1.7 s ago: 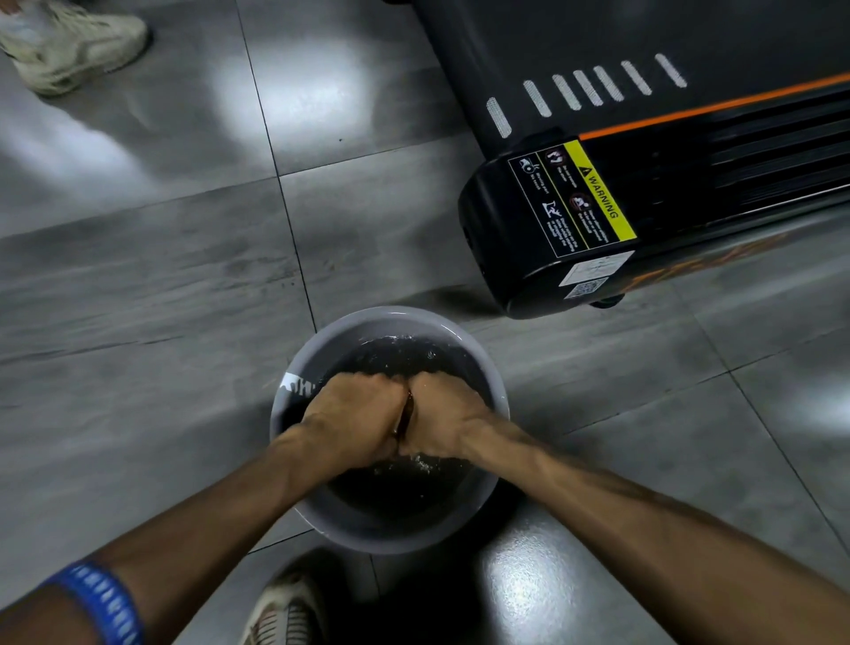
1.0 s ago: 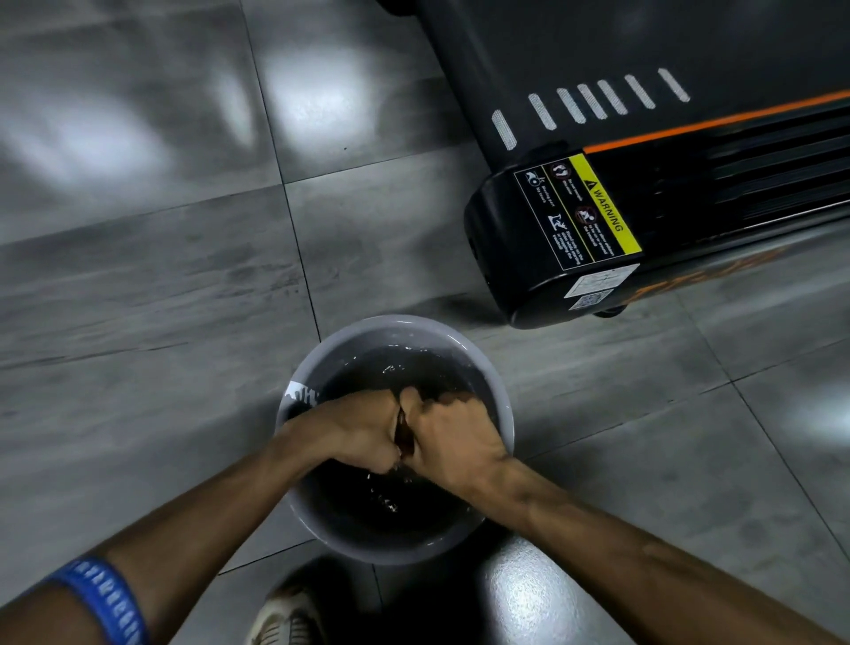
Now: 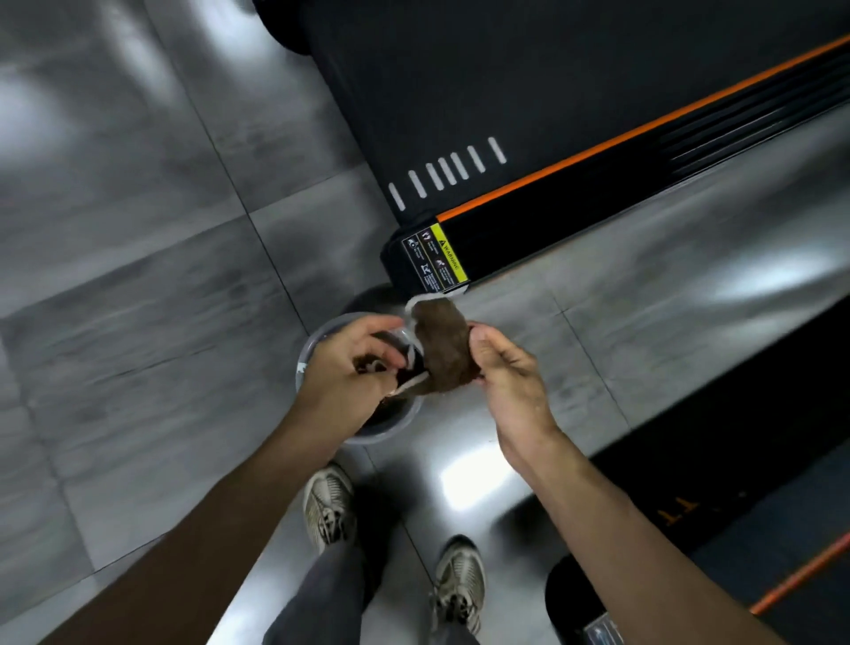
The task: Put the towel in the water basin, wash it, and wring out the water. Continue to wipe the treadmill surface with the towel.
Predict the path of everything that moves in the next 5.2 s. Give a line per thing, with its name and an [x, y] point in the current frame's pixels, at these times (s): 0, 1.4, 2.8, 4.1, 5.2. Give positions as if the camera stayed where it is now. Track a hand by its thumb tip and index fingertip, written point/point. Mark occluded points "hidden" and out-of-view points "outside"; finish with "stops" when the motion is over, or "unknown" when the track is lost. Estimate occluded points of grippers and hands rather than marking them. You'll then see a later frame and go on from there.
brown towel with white trim: [438, 348] outside [599, 294] [634, 247] [745, 86]
left hand: [389, 387]/[401, 329] outside [404, 287]/[465, 225] [627, 193]/[704, 134] [772, 35]/[778, 9]
right hand: [471, 338]/[450, 337] [669, 398]/[628, 379] [761, 385]/[760, 278] [766, 210]/[705, 167] [759, 55]/[692, 80]

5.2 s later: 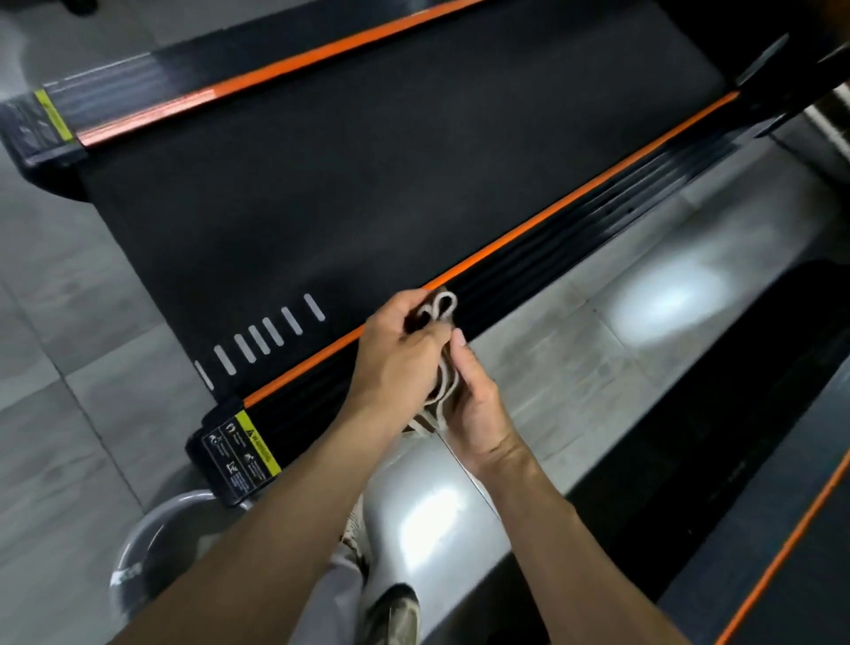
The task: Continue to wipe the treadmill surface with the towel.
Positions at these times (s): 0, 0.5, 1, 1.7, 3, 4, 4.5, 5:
brown towel with white trim: [437, 362] [454, 229] [521, 200] [536, 167] [580, 149] [580, 153] [603, 126] [650, 80]
left hand: [444, 323]/[449, 292] [424, 214]/[436, 181] [453, 202]/[449, 175] [500, 152]/[458, 102] [540, 195]/[515, 155] [561, 133]/[556, 107] [588, 114]/[578, 94] [612, 101]/[600, 81]
right hand: [441, 335]/[407, 331] [458, 233]/[444, 209] [530, 194]/[519, 168] [541, 160]/[536, 148] [585, 166]/[571, 153] [590, 164]/[574, 154] [614, 128]/[601, 122] [647, 85]/[638, 82]

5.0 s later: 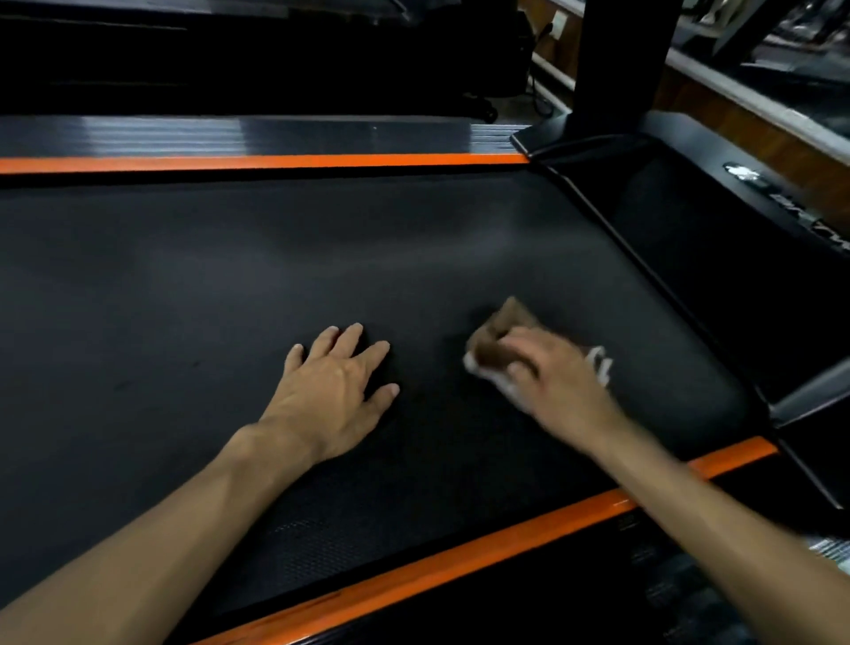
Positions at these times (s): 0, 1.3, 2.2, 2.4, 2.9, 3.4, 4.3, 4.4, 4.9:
brown towel with white trim: [525, 356] [507, 333] [543, 214] [538, 208] [513, 205] [455, 209] [485, 189] [502, 183] [487, 220]
left hand: [396, 383]/[388, 330] [431, 339]/[401, 288] [450, 269]/[429, 231] [451, 270]/[430, 232] [451, 278]/[429, 233] [451, 278]/[429, 234] [449, 279]/[412, 228] [447, 282]/[414, 229] [442, 282]/[412, 230]
right hand: [510, 366]/[502, 352] [500, 318]/[491, 298] [534, 217]/[531, 207] [530, 209]/[524, 198] [518, 210]/[508, 192] [452, 215]/[433, 199] [495, 200]/[478, 186] [506, 192]/[500, 177] [500, 232]/[479, 219]

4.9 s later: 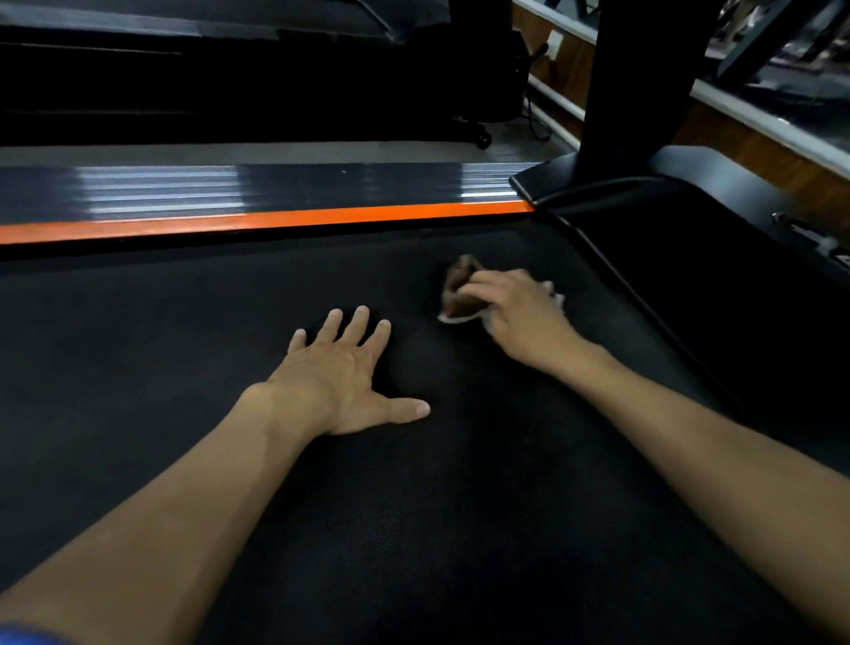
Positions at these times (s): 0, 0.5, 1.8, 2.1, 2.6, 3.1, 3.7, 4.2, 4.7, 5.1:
brown towel with white trim: [485, 293] [498, 374] [459, 364] [617, 317] [548, 436] [537, 534] [594, 523] [774, 536] [712, 449] [631, 634]
left hand: [425, 403]/[386, 317] [423, 400]/[390, 333] [433, 457]/[399, 372] [435, 459]/[402, 374] [435, 460]/[401, 374] [435, 459]/[400, 375] [436, 467]/[398, 378] stops
right hand: [502, 310]/[475, 290] [505, 397]/[473, 373] [461, 388]/[431, 364] [607, 329]/[590, 312] [577, 451]/[534, 416] [554, 582]/[505, 531] [596, 570]/[559, 520] [769, 611]/[718, 528] [737, 462]/[694, 414] outside/[589, 598]

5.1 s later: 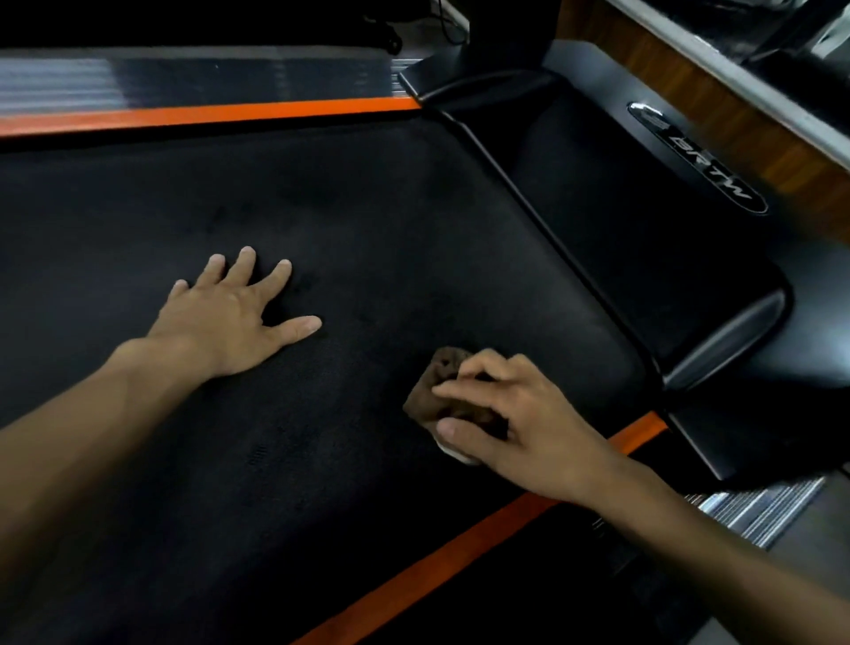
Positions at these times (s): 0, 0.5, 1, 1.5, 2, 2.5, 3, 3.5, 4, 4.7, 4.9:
brown towel with white trim: [454, 403] [529, 292] [397, 468] [426, 257] [283, 468] [245, 464] [488, 405] [318, 416] [329, 350] [309, 226] [331, 376]
left hand: [315, 320]/[286, 260] [314, 321]/[285, 259] [316, 317]/[287, 256] [269, 319]/[255, 266] [265, 320]/[254, 263] [258, 324]/[250, 267] [255, 323]/[247, 267] [234, 334]/[234, 273] stops
right hand: [447, 428]/[432, 390] [552, 310]/[533, 271] [425, 489]/[376, 477] [418, 266]/[401, 242] [313, 473]/[259, 467] [234, 502]/[212, 481] [497, 422]/[462, 404] [334, 393]/[293, 390] [310, 290]/[304, 280] [332, 207]/[329, 191] [356, 311]/[367, 262]

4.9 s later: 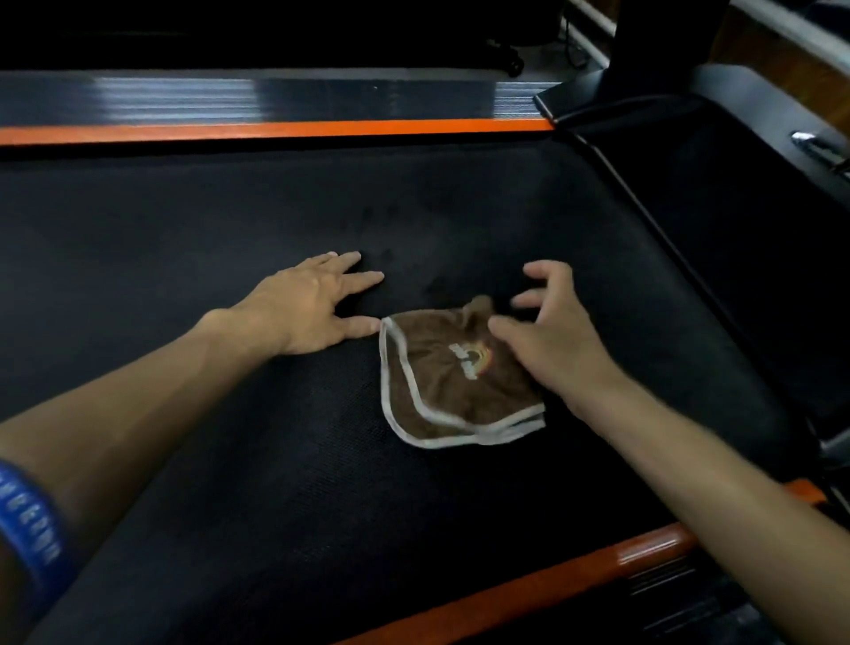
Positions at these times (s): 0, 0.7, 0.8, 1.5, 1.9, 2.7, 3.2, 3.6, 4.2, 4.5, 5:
brown towel with white trim: [458, 375] [413, 357] [387, 410] [387, 313] [384, 301] [391, 249] [288, 284] [427, 180] [322, 170] [453, 151] [211, 189]
left hand: [382, 322]/[382, 269] [380, 322]/[382, 269] [376, 318]/[381, 268] [347, 314]/[341, 262] [306, 306]/[317, 263] [281, 307]/[287, 260] [275, 307]/[262, 252] [277, 308]/[267, 258] stops
right hand: [492, 317]/[508, 272] [407, 366]/[423, 334] [385, 439]/[396, 399] [366, 314]/[393, 282] [381, 311]/[397, 289] [391, 256]/[404, 235] [285, 277]/[297, 260] [420, 170]/[435, 171] [329, 165]/[331, 153] [447, 149]/[455, 142] [230, 199]/[222, 183]

